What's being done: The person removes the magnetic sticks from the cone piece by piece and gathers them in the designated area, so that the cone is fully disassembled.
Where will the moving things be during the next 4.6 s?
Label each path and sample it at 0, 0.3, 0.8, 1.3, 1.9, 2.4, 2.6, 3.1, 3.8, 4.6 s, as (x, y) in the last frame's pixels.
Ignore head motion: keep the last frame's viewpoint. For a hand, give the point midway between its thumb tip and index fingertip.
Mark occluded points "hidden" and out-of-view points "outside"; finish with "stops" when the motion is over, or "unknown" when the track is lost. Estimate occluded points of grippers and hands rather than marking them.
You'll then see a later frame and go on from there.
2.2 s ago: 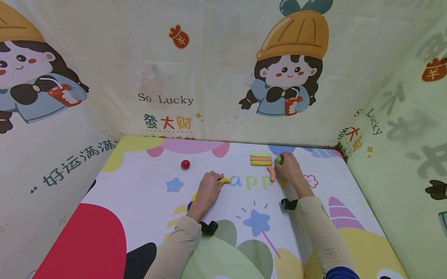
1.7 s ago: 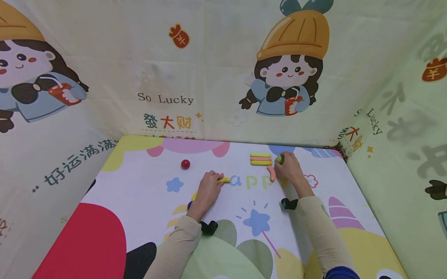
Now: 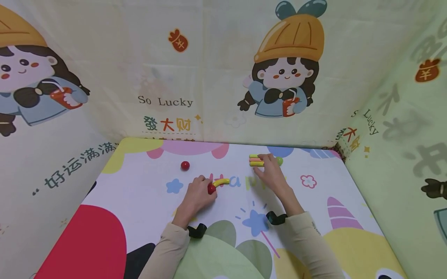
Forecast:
curved yellow magnetic stick: (221, 181) (222, 181) (224, 183) (226, 186) (225, 185) (225, 187) (226, 187) (228, 184) (231, 182) (242, 177)
right hand: (257, 163) (248, 169) (234, 179) (228, 186) (223, 189) (223, 190) (223, 190) (226, 187) (230, 185) (243, 180)

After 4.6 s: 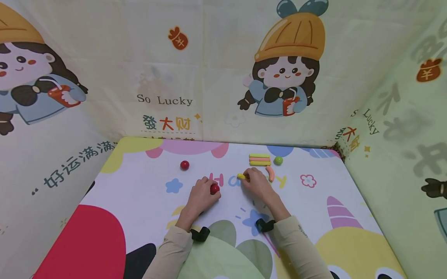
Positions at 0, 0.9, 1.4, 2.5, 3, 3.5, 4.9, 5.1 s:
curved yellow magnetic stick: (242, 177) (250, 172) (256, 170) (261, 168) (261, 169) hidden (264, 173) (264, 173)
right hand: (243, 180) (251, 175) (259, 174) (265, 172) (259, 169) (248, 172) (219, 193) (218, 193)

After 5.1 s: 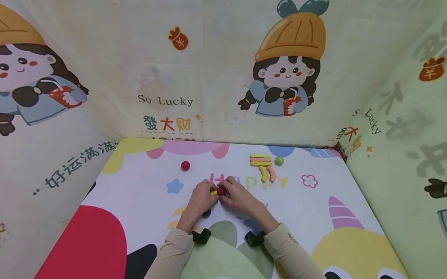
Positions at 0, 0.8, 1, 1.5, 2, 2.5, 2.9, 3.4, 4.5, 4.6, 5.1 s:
red ball: (221, 191) (223, 191) (225, 190) (232, 185) (241, 179) (248, 175) (253, 173) stops
right hand: (218, 194) (219, 193) (220, 192) (228, 187) (238, 181) (245, 176) (251, 173) (252, 173) (253, 172) (252, 172) (249, 172)

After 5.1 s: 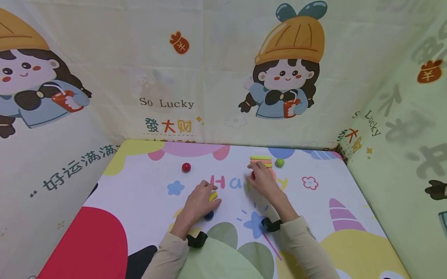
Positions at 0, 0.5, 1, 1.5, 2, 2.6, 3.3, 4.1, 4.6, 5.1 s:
curved yellow magnetic stick: (212, 197) (211, 199) (210, 199) (212, 198) (217, 197) (222, 197) stops
dark blue ball: (209, 215) (209, 215) (209, 210) (208, 207) (210, 204) (214, 201) stops
left hand: (218, 196) (213, 200) (210, 211) (209, 207) (212, 203) (218, 200) stops
right hand: (249, 173) (244, 177) (238, 181) (230, 188) (225, 195) (223, 198) (223, 200) (235, 185) (250, 175) (253, 174)

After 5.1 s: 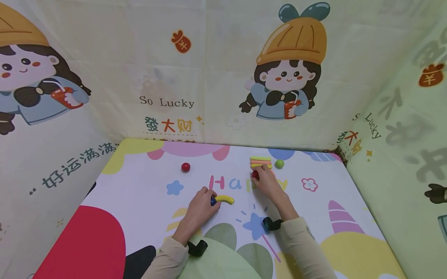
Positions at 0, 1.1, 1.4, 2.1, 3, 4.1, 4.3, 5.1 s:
red ball: (256, 174) (274, 167) (278, 168) (281, 170) hidden (280, 171) stops
right hand: (253, 175) (272, 167) (277, 169) (280, 170) (269, 169) (226, 200) stops

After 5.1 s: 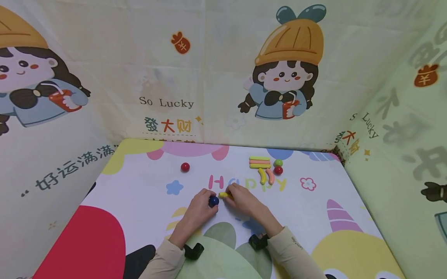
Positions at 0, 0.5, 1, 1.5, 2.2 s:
curved yellow magnetic stick: (225, 195) (225, 193) (232, 186) (243, 176) (249, 173)
dark blue ball: (214, 201) (211, 199) (204, 189) (197, 181) (191, 177)
left hand: (216, 203) (214, 200) (206, 190) (198, 181) (192, 178)
right hand: (225, 199) (225, 197) (232, 188) (243, 180) (250, 178)

